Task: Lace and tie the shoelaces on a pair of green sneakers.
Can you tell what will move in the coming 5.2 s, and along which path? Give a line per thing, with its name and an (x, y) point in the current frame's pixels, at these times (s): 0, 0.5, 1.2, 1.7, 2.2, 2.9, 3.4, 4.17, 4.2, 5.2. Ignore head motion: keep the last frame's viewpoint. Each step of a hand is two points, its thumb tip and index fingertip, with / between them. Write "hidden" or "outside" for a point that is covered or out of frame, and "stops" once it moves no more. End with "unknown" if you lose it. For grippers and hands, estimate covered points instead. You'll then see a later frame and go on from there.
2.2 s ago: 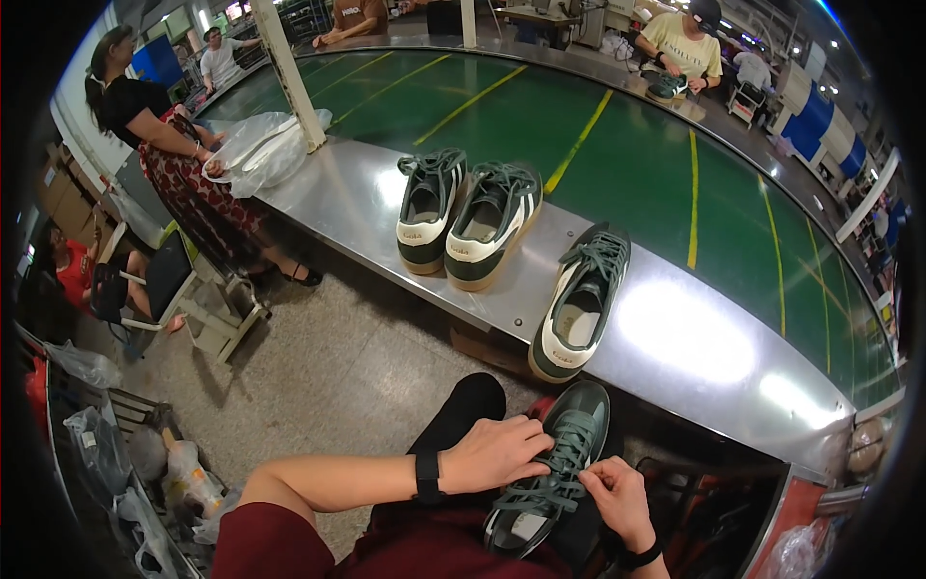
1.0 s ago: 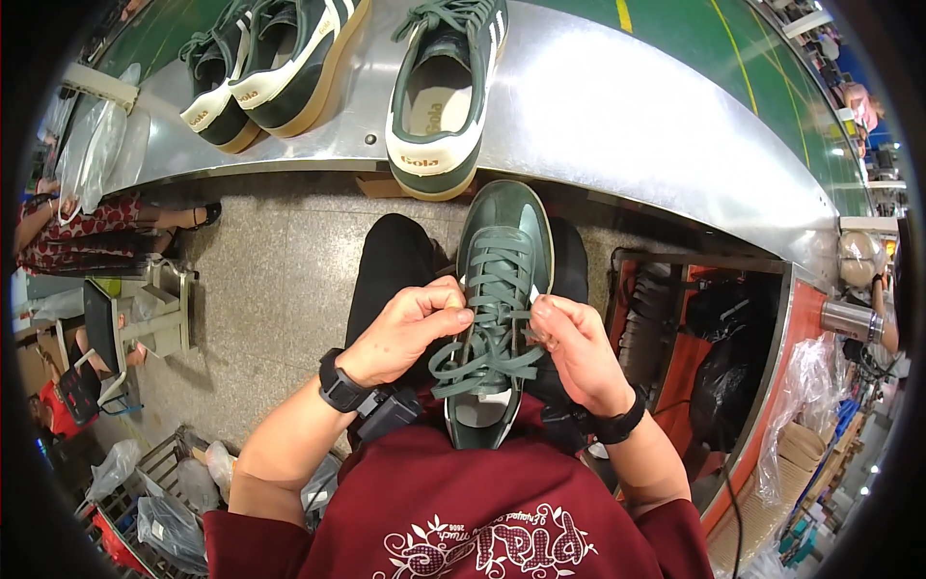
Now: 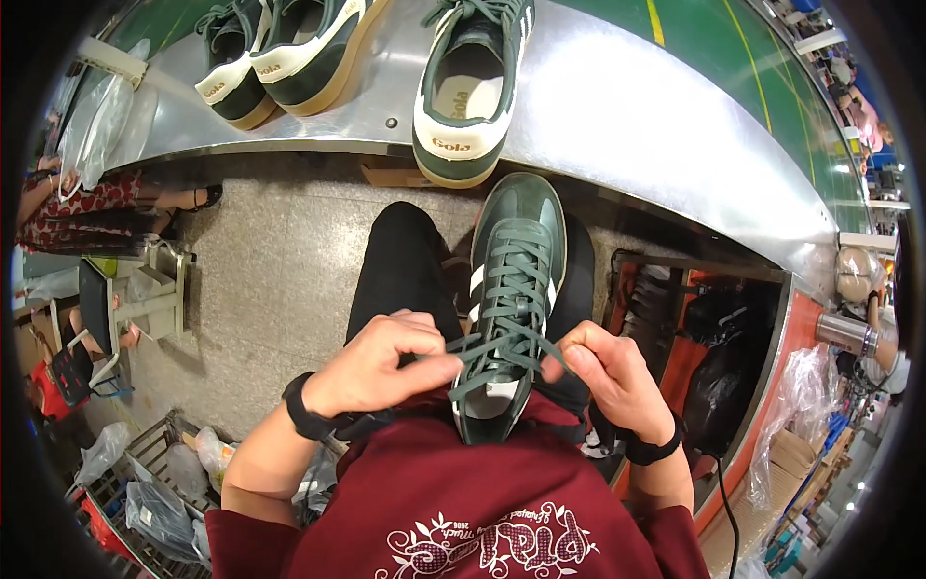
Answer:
left hand: (456, 378)/(424, 386) (442, 366)/(442, 351) (437, 346)/(458, 328) (478, 345)/(476, 327) (475, 397)/(476, 387) (417, 469)/(406, 466) (409, 357)/(402, 318) (429, 420)/(424, 386) (446, 428)/(448, 395) (513, 337)/(519, 298)
right hand: (560, 356)/(557, 365) (576, 323)/(579, 306) (510, 380)/(523, 376) (567, 427)/(551, 428) (579, 355)/(558, 331) (542, 415)/(543, 394) (584, 354)/(569, 374) (511, 397)/(525, 339) (509, 403)/(520, 355) (752, 399)/(749, 415)

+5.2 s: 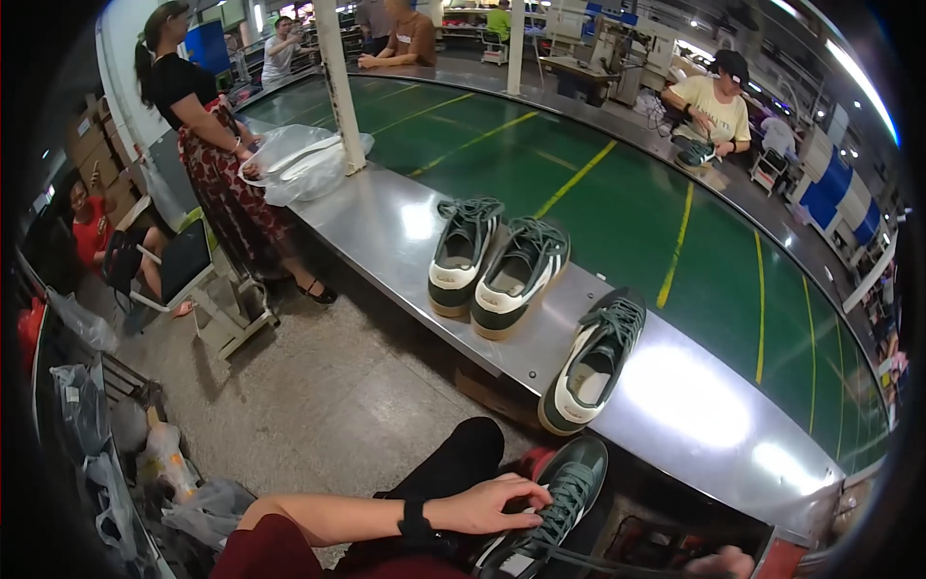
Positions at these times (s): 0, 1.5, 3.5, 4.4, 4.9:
green sneaker with white stripes: (550, 510) (554, 505) (681, 287) (704, 286) (704, 286)
green sneaker with white stripes: (595, 362) (595, 362) (636, 270) (663, 260) (663, 260)
green sneaker with white stripes: (462, 256) (462, 256) (462, 256) (469, 247) (635, 368)
green sneaker with white stripes: (518, 276) (518, 276) (518, 276) (519, 278) (666, 397)
left hand: (538, 527)/(552, 505) (548, 544)/(547, 536) (645, 318)/(653, 286) (489, 340)/(488, 297) (625, 472)/(634, 443)
right hand: (695, 577)/outside (579, 539)/(577, 544) (675, 440)/(693, 424) (674, 432)/(692, 416) (681, 426)/(694, 414)

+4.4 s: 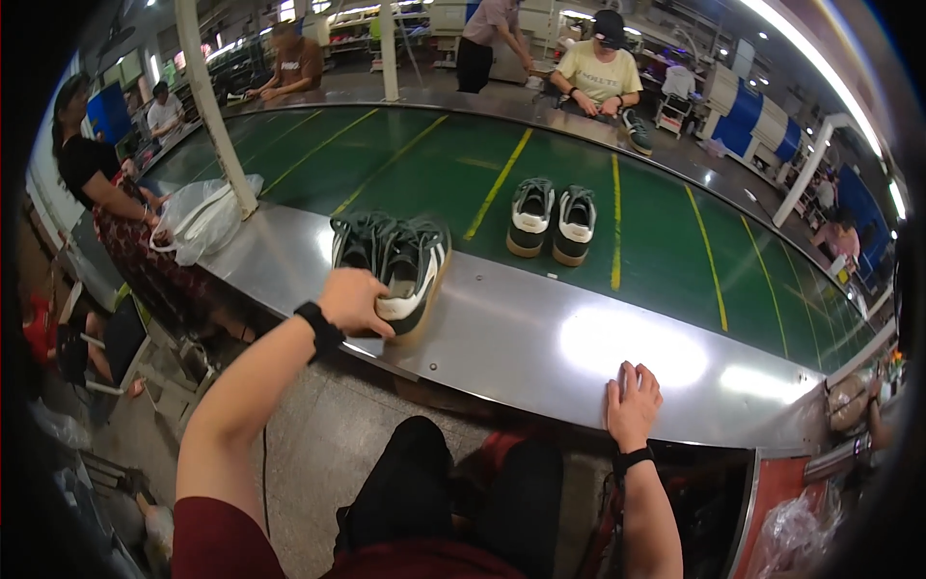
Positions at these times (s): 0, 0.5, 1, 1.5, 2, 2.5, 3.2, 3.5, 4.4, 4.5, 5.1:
green sneaker with white stripes: (354, 261) (531, 336) (531, 347) (533, 366) (488, 485) stops
green sneaker with white stripes: (411, 278) (584, 356) (596, 367) stops
left hand: (394, 343)/(386, 303) (561, 439)/(561, 408) (524, 374)/(503, 326) (511, 385)/(511, 332) (452, 521)/(468, 468) (451, 532)/(458, 475) (484, 467)/(486, 456) (490, 475)/(487, 461) (481, 471)/(480, 464) (482, 475)/(482, 467) (491, 475)/(491, 460)
right hand: (614, 386)/(629, 367) (618, 380)/(630, 364) (620, 382)/(629, 369) (633, 390)/(644, 378) (485, 525)/(530, 478) (491, 537)/(523, 491) (527, 479)/(530, 470) (518, 468)/(519, 462) (520, 480)/(525, 472) (518, 485)/(523, 478) (515, 499)/(526, 488)

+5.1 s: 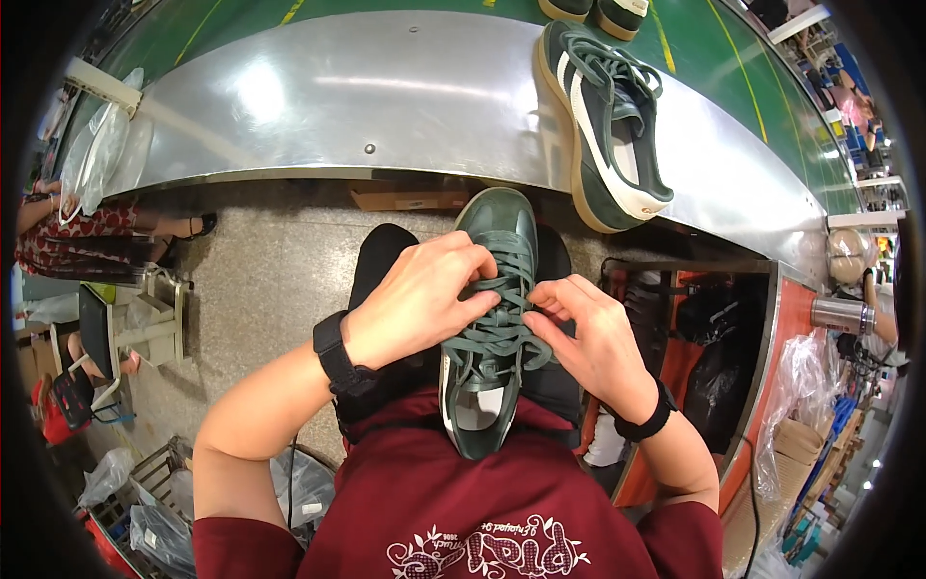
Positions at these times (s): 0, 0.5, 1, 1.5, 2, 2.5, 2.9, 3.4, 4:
left hand: (489, 294)/(484, 270) (464, 299)/(484, 275) (489, 309)/(482, 300) (468, 345)/(445, 318) (481, 328)/(470, 303) (464, 369)/(478, 323) (470, 392)/(475, 375) (465, 351)/(468, 331) (437, 357)/(416, 351)
right hand: (528, 323)/(539, 305) (523, 311)/(521, 303) (535, 308)/(533, 292) (521, 337)/(547, 329) (515, 323)/(535, 327) (530, 322)/(547, 321) (547, 344)/(543, 333) (555, 343)/(542, 317) (521, 363)/(527, 345)

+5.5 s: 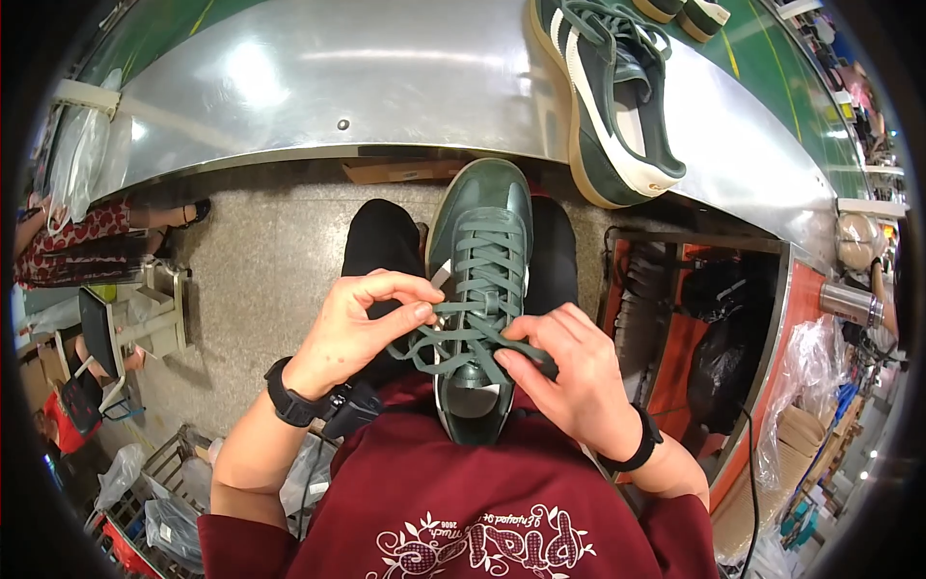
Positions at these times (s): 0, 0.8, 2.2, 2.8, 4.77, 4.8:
left hand: (430, 310)/(442, 297) (472, 381)/(475, 376) (412, 314)/(427, 291) (470, 390)/(444, 337) (461, 435)/(460, 416) (408, 421)/(407, 401)
right hand: (507, 358)/(514, 336) (531, 337)/(526, 311) (501, 387)/(502, 371) (552, 459)/(541, 445) (556, 359)/(549, 327) (548, 360)/(545, 320)

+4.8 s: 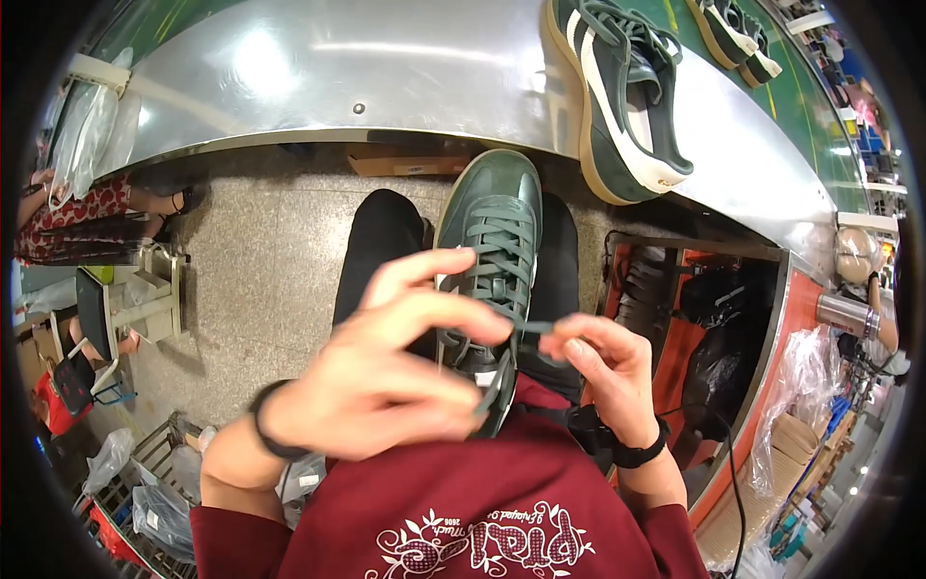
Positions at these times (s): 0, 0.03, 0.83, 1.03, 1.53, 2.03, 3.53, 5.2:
green sneaker with white stripes: (488, 289) (489, 292) (487, 293) (482, 299) (491, 285) (508, 296) (531, 297) (405, 55)
left hand: (462, 424)/(462, 405) (409, 408)/(408, 388) (450, 328)/(447, 313) (438, 328)/(443, 288) (558, 521)/(542, 505) (439, 434)/(446, 403) (477, 380)/(476, 365) (389, 55)/(370, 25)
right hand: (557, 352)/(551, 319) (549, 352)/(548, 312) (486, 369)/(485, 353) (692, 422)/(693, 415) (525, 378)/(514, 393) (482, 469)/(495, 447) (507, 380)/(518, 376) (632, 110)/(634, 68)

